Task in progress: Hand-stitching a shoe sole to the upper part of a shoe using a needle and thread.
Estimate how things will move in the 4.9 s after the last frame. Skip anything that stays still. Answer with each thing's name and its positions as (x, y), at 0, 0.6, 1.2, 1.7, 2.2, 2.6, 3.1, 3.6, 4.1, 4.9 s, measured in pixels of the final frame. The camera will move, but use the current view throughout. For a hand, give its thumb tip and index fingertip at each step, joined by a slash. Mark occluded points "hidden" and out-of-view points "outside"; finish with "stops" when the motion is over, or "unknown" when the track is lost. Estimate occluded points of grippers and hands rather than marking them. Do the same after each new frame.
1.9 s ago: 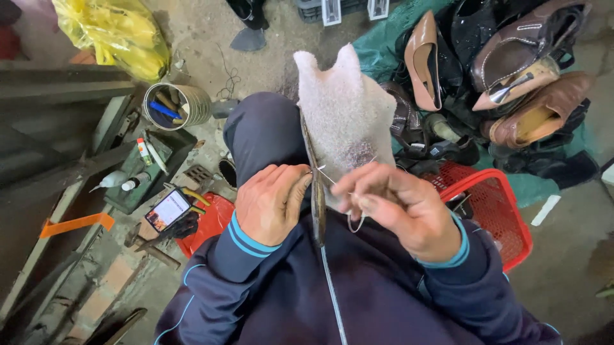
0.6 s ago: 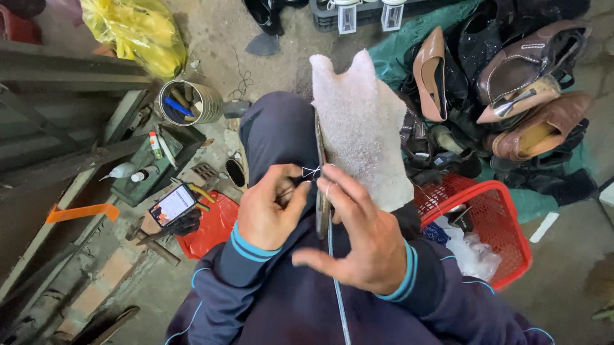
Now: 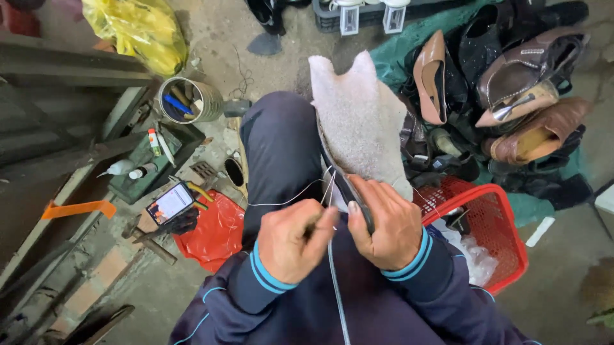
black shoe sole: (341, 176) (348, 173) (330, 173) (330, 173) (346, 170) (353, 169) (357, 166) (356, 165) (355, 165) (345, 169)
stitching awl needle: (324, 226) (318, 204) (316, 209) (314, 213) (334, 214) (346, 212) (346, 170) (363, 167) (361, 168) (352, 173)
white thread: (326, 187) (336, 178) (323, 174) (316, 172) (269, 201) (274, 200) (354, 172) (362, 165) (351, 166) (337, 168)
left hand: (333, 212)/(317, 236) (332, 208)/(325, 213) (166, 263)/(166, 272) (310, 192)/(303, 163) (340, 196)/(346, 175) (348, 195)/(355, 173) (328, 194)/(339, 171) (335, 191)/(358, 172) (328, 195)/(354, 171) (323, 188)/(354, 170)
right hand: (351, 204)/(346, 177) (363, 197)/(361, 185) (441, 148)/(449, 155) (346, 174)/(350, 173) (353, 254)/(366, 161) (366, 212)/(389, 214) (391, 175)/(378, 176) (391, 172)/(378, 173) (379, 182)/(374, 170) (356, 195)/(359, 177)

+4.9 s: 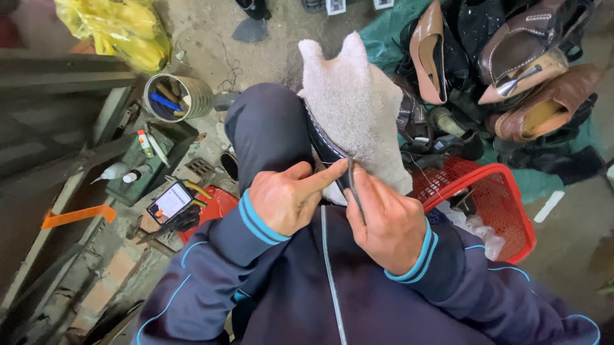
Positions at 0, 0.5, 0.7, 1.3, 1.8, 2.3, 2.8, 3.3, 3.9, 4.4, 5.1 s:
black shoe sole: (338, 163) (318, 171) (320, 173) (316, 172) (313, 175) (334, 169) (346, 157) (339, 168) (338, 162) (323, 166) (323, 166)
stitching awl needle: (343, 167) (312, 175) (315, 174) (308, 176) (276, 191) (278, 191) (328, 180) (322, 233) hidden hidden (310, 218)
white thread: (328, 163) (331, 166) (329, 172) (326, 175) (304, 177) (309, 170) (333, 158) (327, 182) (327, 175) (319, 169) (322, 170)
left hand: (315, 185)/(346, 164) (282, 184)/(304, 171) (313, 181)/(308, 174) (311, 185)/(298, 184) (302, 203)/(269, 206) (285, 196)/(278, 189) (327, 172)/(322, 159) (337, 210)/(326, 230) (315, 229)/(306, 238) (172, 283)/(165, 290) (308, 200)/(310, 185)
right hand: (349, 191)/(352, 171) (401, 138)/(411, 126) (349, 178)/(347, 178) (338, 185)/(324, 160) (352, 247)/(351, 256) (331, 217)/(359, 188) (367, 181)/(375, 181) (355, 190)/(363, 199) (355, 187)/(370, 202) (451, 144)/(450, 168) (354, 194)/(360, 215)

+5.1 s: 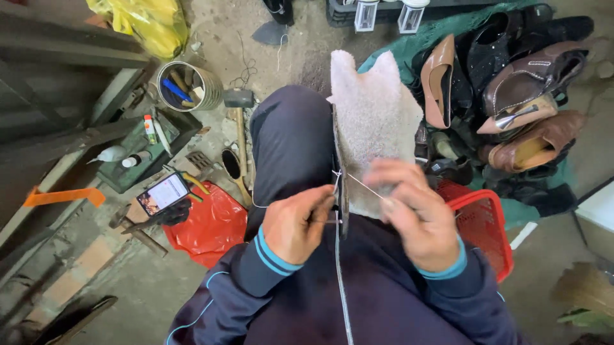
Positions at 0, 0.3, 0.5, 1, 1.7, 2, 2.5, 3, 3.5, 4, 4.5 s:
black shoe sole: (342, 172) (347, 170) (354, 170) (361, 170) (377, 166) (376, 162) (373, 162) (361, 169) (364, 167) (345, 176) (349, 176)
stitching awl needle: (329, 221) (343, 224) (353, 225) (372, 222) (352, 160) (392, 176) (397, 167) (363, 172) (372, 170) (336, 176) (343, 174)
white thread: (349, 176) (354, 172) (274, 202) (282, 199) (376, 164) (361, 165) (361, 165) (361, 165) (361, 165) (367, 176) (376, 183)
left hand: (329, 204)/(332, 190) (346, 202)/(350, 183) (352, 201)/(359, 181) (362, 201)/(374, 177) (329, 193)/(339, 167) (351, 202)/(379, 182) (365, 191)/(383, 176) (322, 190)/(355, 177) (336, 183)/(365, 166) (320, 180)/(326, 173) (347, 184)/(336, 173)
right hand: (387, 202)/(387, 223) (383, 234)/(381, 190) (366, 242)/(378, 176) (383, 234)/(392, 222) (419, 183)/(414, 197) (418, 181)/(410, 191) (415, 181)/(405, 186) (372, 193)/(376, 178) (369, 194)/(382, 174) (468, 149)/(486, 142) (406, 207)/(392, 208)

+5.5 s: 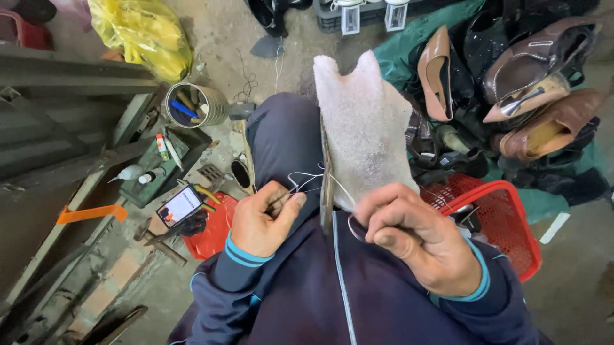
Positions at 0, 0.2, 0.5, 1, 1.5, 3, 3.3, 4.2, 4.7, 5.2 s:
black shoe sole: (326, 174) (326, 174) (336, 173) (356, 162) (345, 174) (328, 169) (328, 169) (347, 160) (367, 156) (364, 148)
stitching awl needle: (288, 194) (265, 201) (280, 194) (321, 175) (336, 206) hidden (322, 221) (360, 216) (339, 159) (382, 160)
white thread: (319, 176) (304, 181) (312, 176) (344, 158) (339, 180) (321, 172) (330, 174) (274, 208) (368, 160) (368, 157)
left hand: (300, 197)/(280, 213) (279, 196)/(269, 212) (293, 193)/(284, 206) (327, 181)/(324, 174) (333, 206)/(329, 221) (191, 221)/(185, 216) (320, 202)/(312, 176) (357, 198)/(363, 176) (319, 186)/(328, 165) (347, 188)/(369, 169)
right hand: (383, 233)/(372, 238) (337, 226)/(351, 193) (329, 230)/(353, 178) (378, 194)/(404, 207) (352, 206)/(378, 225) (388, 168)/(389, 152) (370, 175)/(370, 184) (369, 221)/(378, 197) (408, 170)/(398, 171) (397, 159)/(392, 165)

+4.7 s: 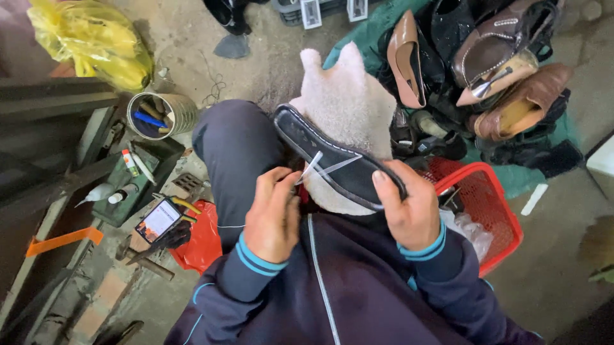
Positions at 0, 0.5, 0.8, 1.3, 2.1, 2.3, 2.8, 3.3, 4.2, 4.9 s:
black shoe sole: (338, 161) (333, 154) (331, 155) (318, 164) (301, 176) (301, 176) (305, 178) (298, 183) (318, 164) (313, 173)
stitching awl needle: (310, 167) (352, 165) (351, 164) (320, 174) (300, 178) (296, 180) (301, 179) (261, 195) (281, 195) (295, 199)
white thread: (340, 165) (338, 163) (337, 162) (317, 167) (325, 170) (321, 170) (319, 190) (301, 183) (311, 164) (302, 170)
left hand: (292, 197)/(299, 174) (320, 198)/(340, 175) (319, 199)/(338, 174) (286, 203)/(312, 180) (277, 195)/(292, 182) (274, 190)/(290, 177) (298, 189)/(295, 178) (285, 198)/(250, 210) (282, 199)/(274, 195) (307, 193)/(305, 189)
right hand: (380, 171)/(372, 172) (368, 162)/(364, 168) (367, 162)/(363, 167) (334, 183)/(339, 174) (379, 169)/(368, 173) (373, 152)/(382, 128) (343, 207)/(331, 208) (320, 199)/(308, 166) (342, 204)/(379, 218) (322, 208)/(337, 213)

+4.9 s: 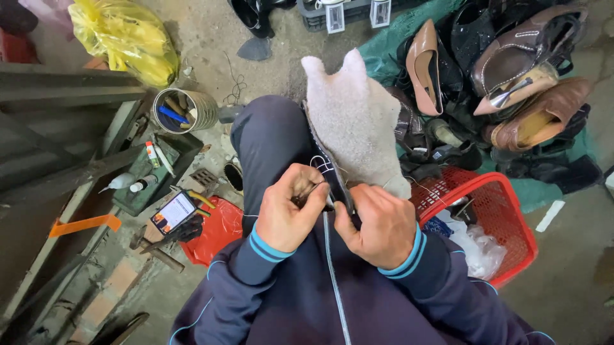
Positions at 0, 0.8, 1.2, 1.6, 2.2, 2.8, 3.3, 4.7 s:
black shoe sole: (331, 169) (331, 166) (338, 162) (333, 162) (317, 166) (322, 163) (335, 159) (349, 153)
stitching awl needle: (313, 193) (316, 223) hidden hidden hidden (321, 217) (339, 212) (376, 162)
white thread: (321, 165) (327, 183) (338, 168) (338, 173) (316, 176) (337, 172) (263, 202) (326, 170)
left hand: (325, 187)/(323, 184) (338, 206)/(322, 225) (322, 171)/(330, 171) (336, 200)/(343, 198) (163, 274)/(165, 279) (318, 201)/(322, 187) (343, 197)/(349, 177) (349, 190)/(365, 172)
right hand: (338, 202)/(352, 209) (348, 198)/(358, 206) (362, 193)/(372, 207) (350, 197)/(362, 208) (435, 144)/(438, 136) (363, 168)/(363, 174) (352, 217)/(362, 173) (389, 160)/(381, 170)

